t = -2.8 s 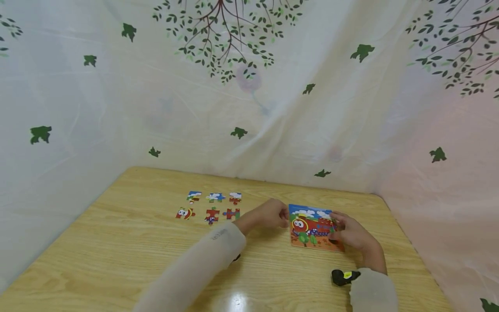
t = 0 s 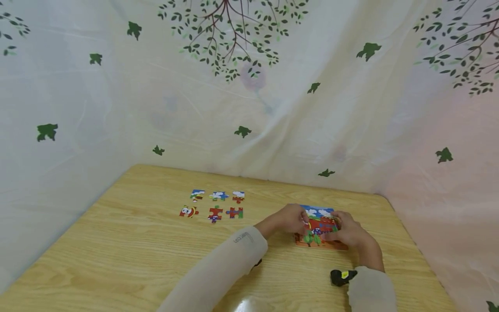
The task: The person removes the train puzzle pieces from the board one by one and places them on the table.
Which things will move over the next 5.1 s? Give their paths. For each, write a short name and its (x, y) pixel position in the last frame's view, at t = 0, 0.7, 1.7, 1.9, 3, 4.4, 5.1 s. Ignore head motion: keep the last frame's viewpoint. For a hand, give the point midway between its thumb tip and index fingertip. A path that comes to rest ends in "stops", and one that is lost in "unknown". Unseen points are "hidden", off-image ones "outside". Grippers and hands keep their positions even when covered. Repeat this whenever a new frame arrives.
red and green corner puzzle piece: (306, 237) (297, 232) (240, 219) (233, 219) (201, 219) (184, 228) (182, 230)
left hand: (308, 229) (293, 217) (242, 211) (233, 211) (202, 210) (188, 223) (185, 225)

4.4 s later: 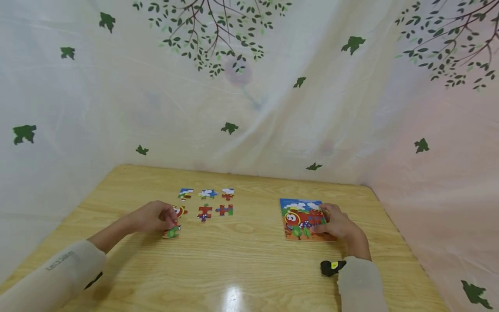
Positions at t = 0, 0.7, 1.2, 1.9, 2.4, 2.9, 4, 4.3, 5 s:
left hand: (176, 225) (173, 227) (196, 213) (246, 208) (273, 213) (294, 224) (300, 233) stops

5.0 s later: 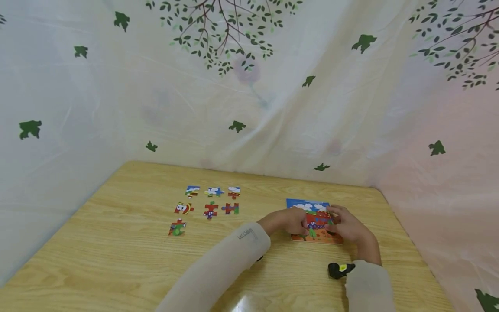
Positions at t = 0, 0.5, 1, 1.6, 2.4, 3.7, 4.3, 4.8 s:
orange and green edge puzzle piece: (313, 232) (303, 204) (307, 206) (303, 203) (305, 205) (310, 210) (312, 211) (312, 218)
left hand: (304, 231) (305, 229) (304, 207) (301, 199) (301, 201) (308, 211) stops

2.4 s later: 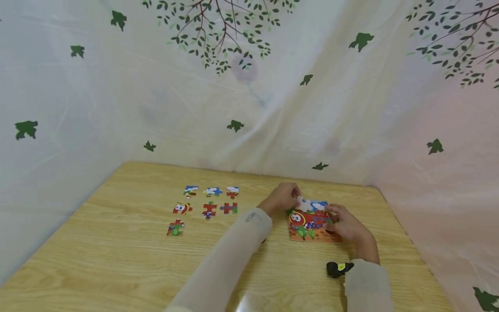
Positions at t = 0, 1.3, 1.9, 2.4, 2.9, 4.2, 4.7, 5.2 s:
orange and green edge puzzle piece: (304, 205) (308, 209) (310, 210) (311, 217) (307, 215) (273, 205) (254, 206) (233, 211)
left hand: (300, 200) (307, 210) (311, 208) (309, 210) (307, 209) (272, 199) (253, 200) (231, 205)

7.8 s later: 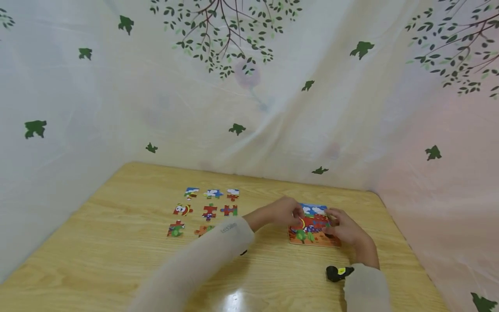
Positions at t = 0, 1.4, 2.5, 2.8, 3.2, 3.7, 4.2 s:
orange corner puzzle piece with cactus: (328, 237) (327, 234) (326, 228) (321, 228) (312, 226) (300, 222) (269, 221)
left hand: (303, 223) (323, 237) (323, 227) (318, 220) (311, 217) (299, 213) (269, 216)

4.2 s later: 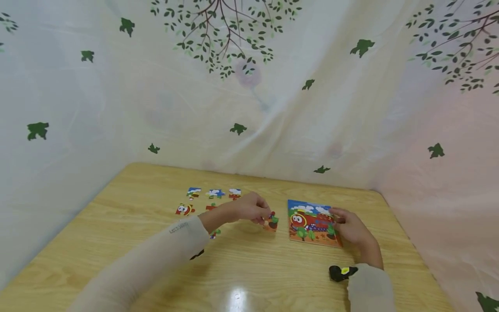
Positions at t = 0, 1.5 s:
orange corner puzzle piece with cactus: (271, 221) (233, 229)
left hand: (270, 215) (227, 224)

